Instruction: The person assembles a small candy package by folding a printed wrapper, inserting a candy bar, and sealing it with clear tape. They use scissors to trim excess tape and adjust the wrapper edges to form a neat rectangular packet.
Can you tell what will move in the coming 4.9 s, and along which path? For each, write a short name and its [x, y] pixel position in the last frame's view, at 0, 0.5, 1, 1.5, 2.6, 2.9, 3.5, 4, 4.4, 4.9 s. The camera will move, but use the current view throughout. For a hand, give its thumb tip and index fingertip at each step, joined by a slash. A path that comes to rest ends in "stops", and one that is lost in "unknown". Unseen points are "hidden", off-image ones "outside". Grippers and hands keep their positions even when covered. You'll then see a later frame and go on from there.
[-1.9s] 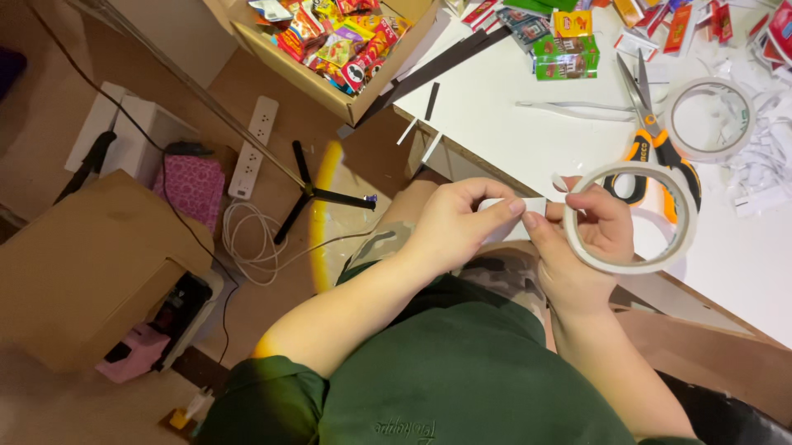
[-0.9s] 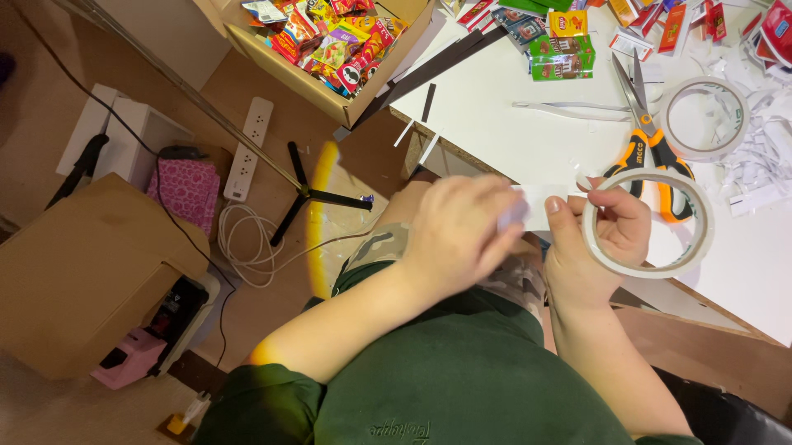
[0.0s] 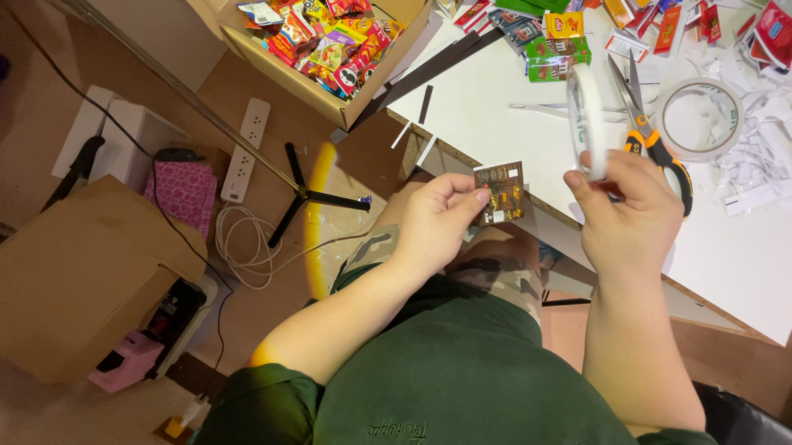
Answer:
small brown printed wrapper with white back: [500, 193] [497, 192] [495, 172] [503, 152] [513, 156] stops
thin white tape roll: [588, 121] [559, 126] [564, 120] stops
short white tape strip: [426, 151] [426, 151] [426, 151] [426, 151] [490, 185] [498, 192] [501, 201] [500, 207] stops
left hand: [484, 193]/[481, 196] [481, 189]/[474, 185] [479, 180]/[470, 179] [440, 173]/[435, 173] [465, 185]/[472, 177] [450, 174]/[454, 161] [485, 200]/[487, 198] [489, 202]/[482, 208] [480, 199]/[478, 203] [489, 208]/[485, 209]
right hand: [572, 175]/[582, 162] [583, 145]/[568, 138] [530, 161]/[535, 143] [519, 157]/[521, 143] [515, 184]/[513, 187] [526, 189]/[521, 188] [517, 196]/[511, 198] [511, 201]/[504, 208] [519, 200]/[512, 205] [515, 205]/[505, 214]

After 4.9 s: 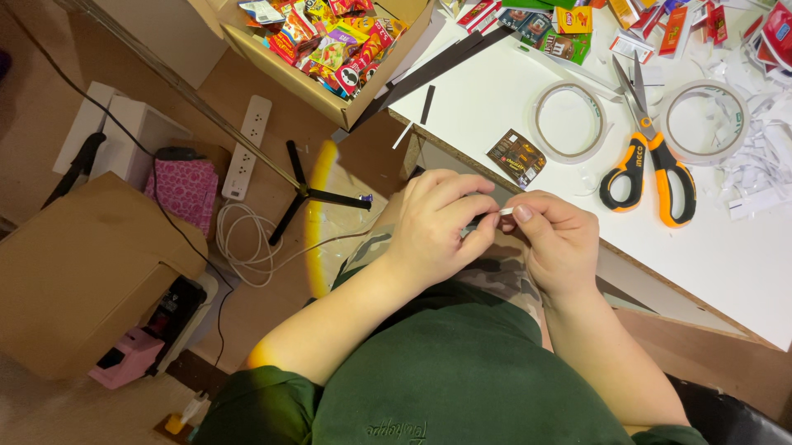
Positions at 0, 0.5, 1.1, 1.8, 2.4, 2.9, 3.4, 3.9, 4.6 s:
short white tape strip: [505, 211] [497, 203] [503, 209] [515, 210] [512, 212] [511, 214] [520, 218] [514, 218] [529, 208]
left hand: [493, 210]/[489, 211] [485, 208]/[484, 213] [491, 220]/[490, 227] [471, 206]/[461, 231] [477, 191]/[474, 223] [489, 215]/[492, 210] [496, 219]/[506, 230] [502, 228]/[500, 229] [475, 210]/[488, 190]
right hand: [518, 206]/[508, 216] [491, 218]/[499, 211] [496, 217]/[502, 226] [508, 211]/[516, 213] [520, 202]/[525, 200] [523, 202]/[528, 200] [528, 207]/[525, 214] [520, 209]/[516, 215] [531, 202]/[531, 202]

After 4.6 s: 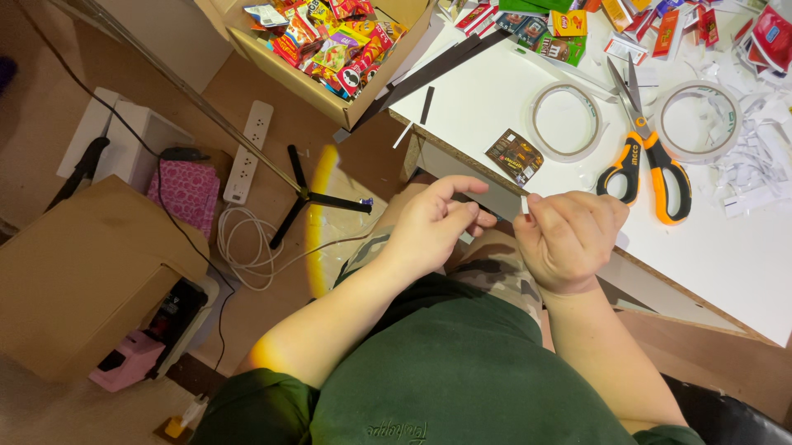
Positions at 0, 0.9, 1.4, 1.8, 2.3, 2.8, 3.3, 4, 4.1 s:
small brown printed wrapper with white back: [514, 157] [514, 157] [514, 157] [514, 157] [514, 157] [501, 173] [509, 198] stops
short white tape strip: [525, 204] [513, 211] [499, 212] [500, 196] [537, 175] [495, 186] [533, 198] [527, 203] [527, 203]
left hand: [473, 208]/[485, 188] [490, 217]/[491, 229] [490, 220]/[494, 222] [482, 213]/[484, 215] [469, 199]/[472, 203] [482, 184]/[480, 176] [492, 200]/[486, 181] [503, 210]/[503, 202] [501, 211]/[503, 202]
right hand: [528, 198]/[528, 198] [516, 205]/[518, 206] [505, 208]/[512, 207] [536, 189]/[518, 196] [539, 175]/[535, 170] [502, 194]/[492, 187] [513, 198]/[534, 191] [512, 201]/[533, 197] [511, 202]/[531, 198]

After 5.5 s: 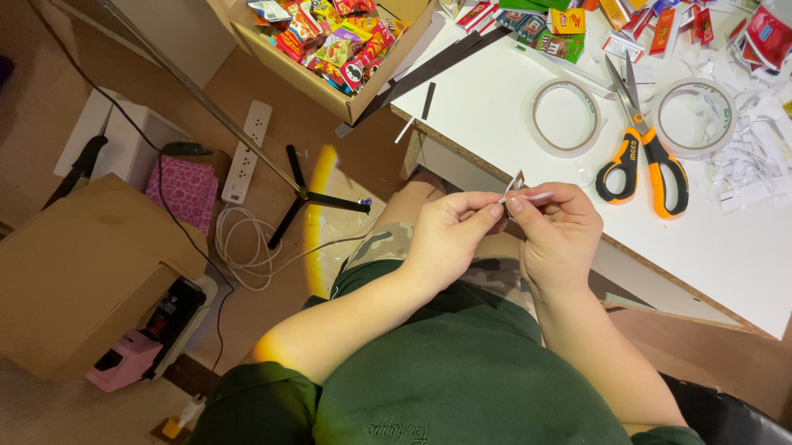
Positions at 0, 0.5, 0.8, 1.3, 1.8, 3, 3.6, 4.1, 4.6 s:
small brown printed wrapper with white back: [511, 190] [512, 189] [508, 195] [507, 210] [507, 221] [513, 230] [513, 235] [504, 221] [502, 222]
short white tape strip: [530, 198] [530, 198] [508, 201] [504, 203] [504, 204] [509, 211] [513, 212] [501, 197] [499, 193]
left hand: [498, 204]/[501, 193] [502, 205]/[504, 193] [491, 203]/[496, 200] [489, 208]/[493, 209] [493, 212]/[497, 211] [493, 219]/[495, 219] [500, 210]/[506, 214] [505, 198]/[506, 199] [505, 199]/[506, 200]
right hand: [510, 197]/[530, 194] [509, 199]/[530, 196] [519, 197]/[524, 198] [524, 192]/[525, 193] [524, 191]/[522, 194] [531, 196]/[525, 217] [530, 206]/[516, 223] [583, 169]/[578, 171] [624, 186]/[649, 153]

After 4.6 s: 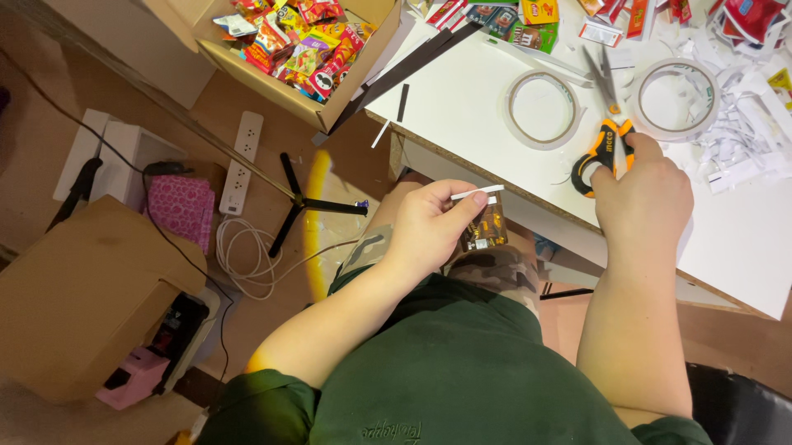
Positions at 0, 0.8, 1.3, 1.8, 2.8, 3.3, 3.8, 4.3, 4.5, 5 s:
small brown printed wrapper with white back: [484, 220] [441, 172] [441, 179] [445, 182] [452, 145] [466, 132] stops
orange and black scissors: [615, 127] [480, 215] [475, 218] [474, 216] [552, 140] stops
short white tape strip: [478, 192] [425, 143] [428, 151] [433, 153] hidden hidden hidden hidden hidden hidden
short black strip with white backing: [402, 103] [402, 103] [402, 103] [402, 103] [402, 103] [402, 103] [402, 103] [402, 103] [402, 98] [438, 135]
left hand: [483, 197]/[486, 198] [432, 144]/[437, 150] [434, 149]/[438, 151] [440, 151]/[444, 151] [447, 153]/[456, 158] [498, 186]/[482, 164] [477, 194]/[480, 156] [412, 153]/[419, 123] [398, 135]/[413, 116] [436, 165]/[425, 143]
right hand: [607, 174]/[631, 139] [488, 270]/[487, 219] [480, 270]/[478, 222] [476, 266]/[476, 222] [572, 187]/[567, 146] [582, 183]/[572, 140] [578, 183]/[572, 143] [521, 174]/[518, 155] [511, 177]/[511, 162] [490, 185]/[495, 172]

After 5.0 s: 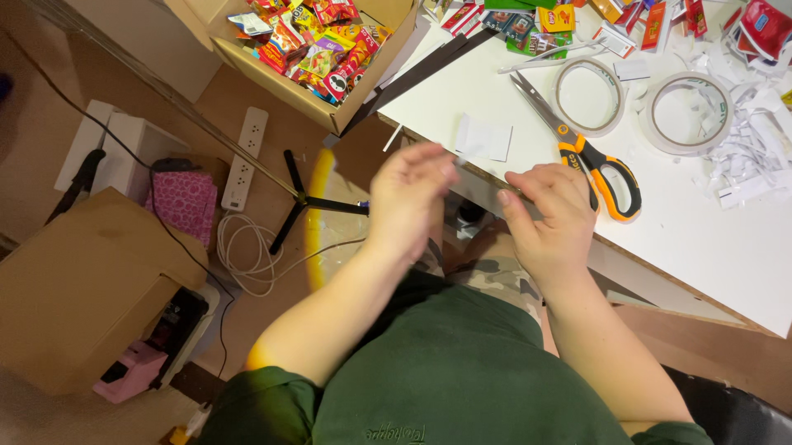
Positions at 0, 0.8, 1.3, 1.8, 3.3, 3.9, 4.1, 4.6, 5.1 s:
short black strip with white backing: [453, 139] [506, 198] [502, 201] [496, 217] [497, 215] [494, 227] [496, 224] [494, 219] [495, 215]
left hand: [450, 169]/[439, 147] [498, 216]/[496, 193] [496, 218]/[500, 198] [482, 233]/[492, 219] [481, 232]/[490, 213] [483, 234]/[497, 219] [484, 240]/[497, 222] [479, 232]/[494, 213] [478, 235]/[490, 213]
right hand: [504, 191]/[510, 178] [512, 199]/[525, 184] [500, 206]/[504, 203] [504, 215]/[500, 218] [526, 213]/[520, 203] [502, 217]/[504, 217] [509, 214]/[508, 220] [504, 206]/[504, 211] [520, 195]/[521, 203]

